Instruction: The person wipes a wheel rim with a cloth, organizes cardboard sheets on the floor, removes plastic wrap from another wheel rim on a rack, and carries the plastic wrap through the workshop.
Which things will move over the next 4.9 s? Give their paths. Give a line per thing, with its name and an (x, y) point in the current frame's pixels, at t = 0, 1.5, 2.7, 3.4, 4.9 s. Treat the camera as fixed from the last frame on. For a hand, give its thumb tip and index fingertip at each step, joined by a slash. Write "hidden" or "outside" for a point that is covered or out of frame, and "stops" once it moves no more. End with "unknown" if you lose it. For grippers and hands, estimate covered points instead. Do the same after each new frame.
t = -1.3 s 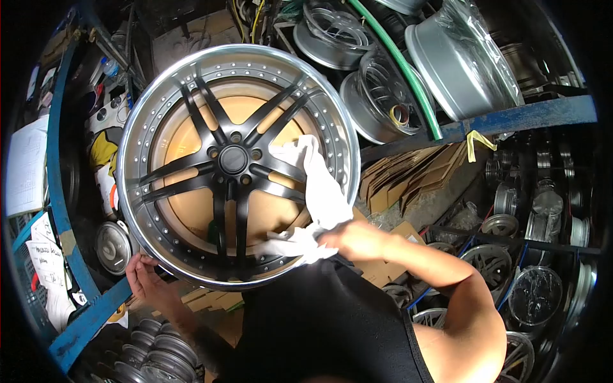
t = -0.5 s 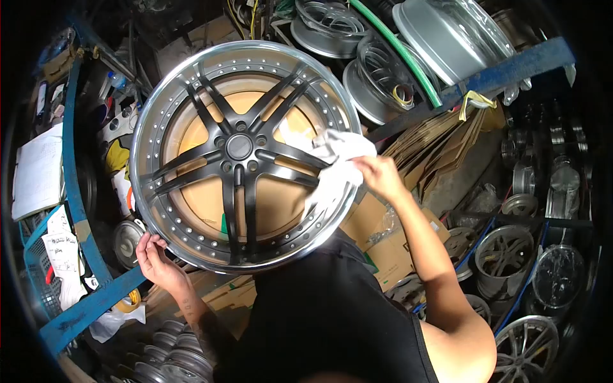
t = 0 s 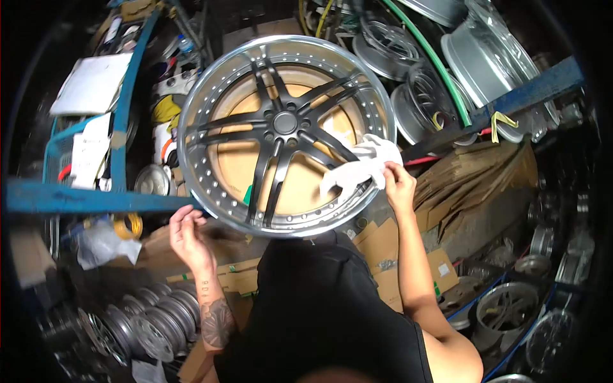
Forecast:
white cloth: (364, 165) (298, 251) (313, 149) (290, 167) (265, 169)
left hand: (186, 215)/(188, 207) (293, 216)/(289, 210) (314, 203)/(325, 178) (292, 196)/(291, 169) (290, 211)/(298, 195)
right hand: (387, 170)/(387, 166) (388, 236)/(384, 231) (323, 107)/(310, 108) (289, 143)/(279, 133) (270, 176)/(257, 162)

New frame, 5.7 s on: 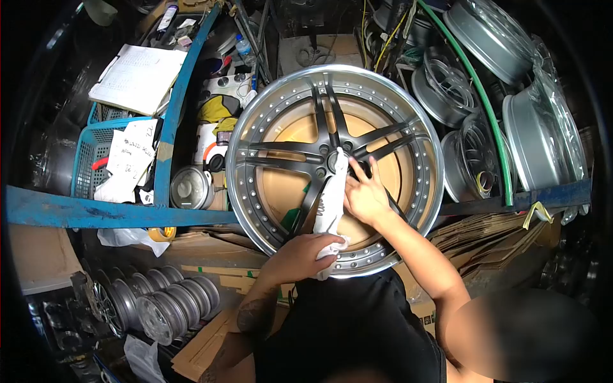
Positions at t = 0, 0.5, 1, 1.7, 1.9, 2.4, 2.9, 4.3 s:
white cloth: (330, 209) (328, 204) (359, 196) (520, 271) (539, 219) (533, 216) (535, 214) (531, 202)
white plastic sheet: (131, 240) (131, 240) (131, 240) (131, 240) (131, 240) (131, 240) (131, 240) (166, 321)
left hand: (335, 258)/(342, 242) (338, 251)/(345, 233) (375, 246)/(406, 232) (425, 288)/(438, 278) (422, 285)/(433, 272) (363, 266)/(370, 252) (264, 273)/(271, 273) (209, 326)/(207, 324)
right hand: (344, 191)/(343, 178) (329, 193)/(327, 176) (360, 287)/(349, 253) (530, 280)/(535, 273) (547, 233)/(541, 220) (531, 225)/(534, 217) (531, 223)/(535, 221) (390, 310)/(386, 304)

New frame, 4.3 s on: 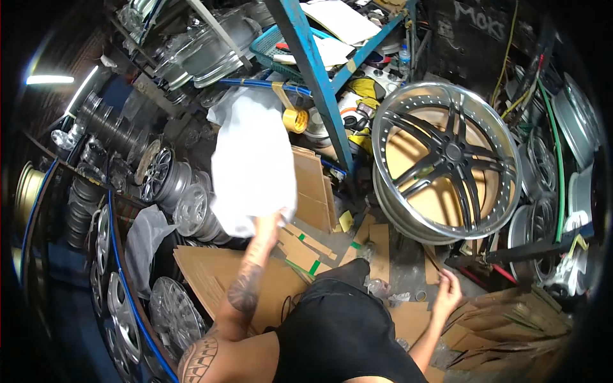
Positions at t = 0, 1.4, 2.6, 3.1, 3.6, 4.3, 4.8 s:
white plastic sheet: (253, 168) (361, 250) (484, 185) (444, 221) (482, 258) outside outside
left hand: (278, 206)/(278, 204) (240, 157)/(251, 155) (467, 198)/(483, 184) (434, 203)/(434, 203) (451, 201)/(455, 196) (481, 350)/(485, 347) outside
right hand: (446, 276)/(445, 270) (455, 322)/(449, 316) (474, 204)/(470, 196) (494, 275)/(494, 270) (464, 317)/(473, 314) outside unknown

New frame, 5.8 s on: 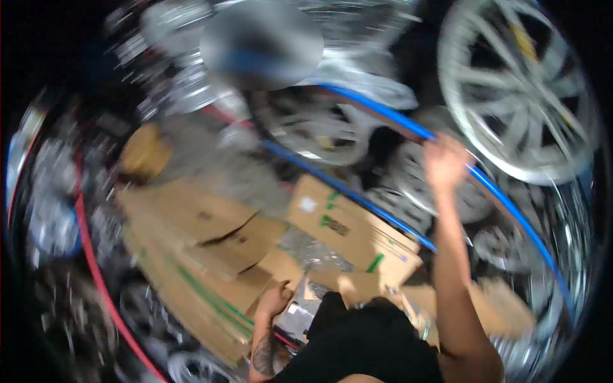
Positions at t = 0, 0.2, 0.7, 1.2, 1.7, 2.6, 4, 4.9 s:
clear plastic wrap: hidden hidden hidden hidden (178, 8) (172, 3) outside outside
left hand: (293, 292)/(287, 282) (317, 296)/(316, 283) (314, 278)/(312, 270) (301, 290)/(300, 280) (259, 207)/(257, 198) outside (177, 4)/(177, 4) (199, 6)/outside
right hand: (433, 143)/(440, 137) (434, 148)/(442, 147) (429, 156)/(443, 143) (430, 146)/(439, 134) (271, 99)/(269, 95) (238, 47)/(239, 44) (249, 42)/(252, 44) (232, 50)/(235, 52)

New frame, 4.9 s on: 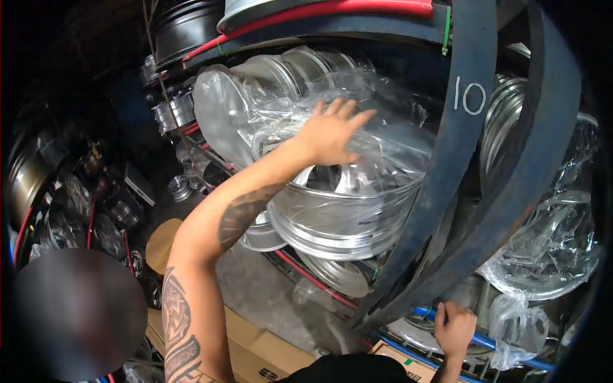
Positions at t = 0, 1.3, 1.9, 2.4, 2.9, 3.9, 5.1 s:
clear plastic wrap: (354, 120) (326, 120) (267, 156) (219, 284) (219, 317) (205, 256) (216, 259)
left hand: (354, 144)/(370, 108) (365, 125)/(366, 121) (151, 172)/(149, 162) (178, 294)/(176, 289) (193, 299)/(192, 292) (179, 247)/(172, 239) (191, 248)/(188, 244)
right hand: (442, 308)/(445, 313) (445, 306)/(448, 312) (442, 313)/(446, 314) (433, 324)/(442, 314) (430, 318)/(442, 309) (427, 314)/(432, 301) (427, 318)/(434, 297)

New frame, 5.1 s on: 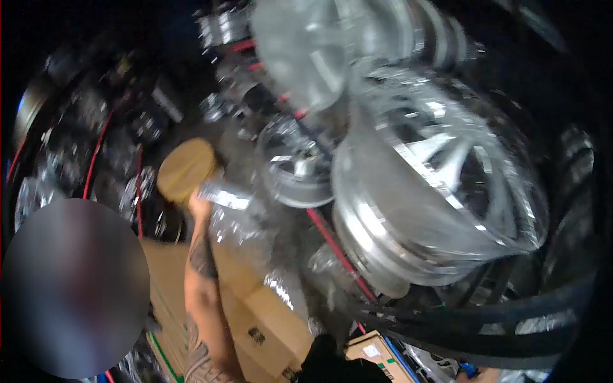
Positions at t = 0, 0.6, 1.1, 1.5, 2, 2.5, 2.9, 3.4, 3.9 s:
clear plastic wrap: (238, 215) (257, 236) (248, 238) (224, 222) (212, 188) (209, 140) (206, 119) (204, 101) (217, 112)
left hand: (208, 191)/(205, 184) (226, 210)/(222, 204) (211, 210)/(208, 204) (185, 191)/(180, 182) (188, 156)/(187, 152) (197, 122)/(196, 118) (196, 103)/(195, 100) (194, 90)/(193, 87) (212, 104)/(215, 104)
right hand: (463, 373)/(478, 353) (464, 378)/(477, 355) outside/(499, 368) (345, 349)/(340, 340) (342, 292)/(341, 293) (310, 255)/(309, 258) (269, 216)/(269, 219) (256, 201)/(258, 202) (226, 156)/(227, 160)

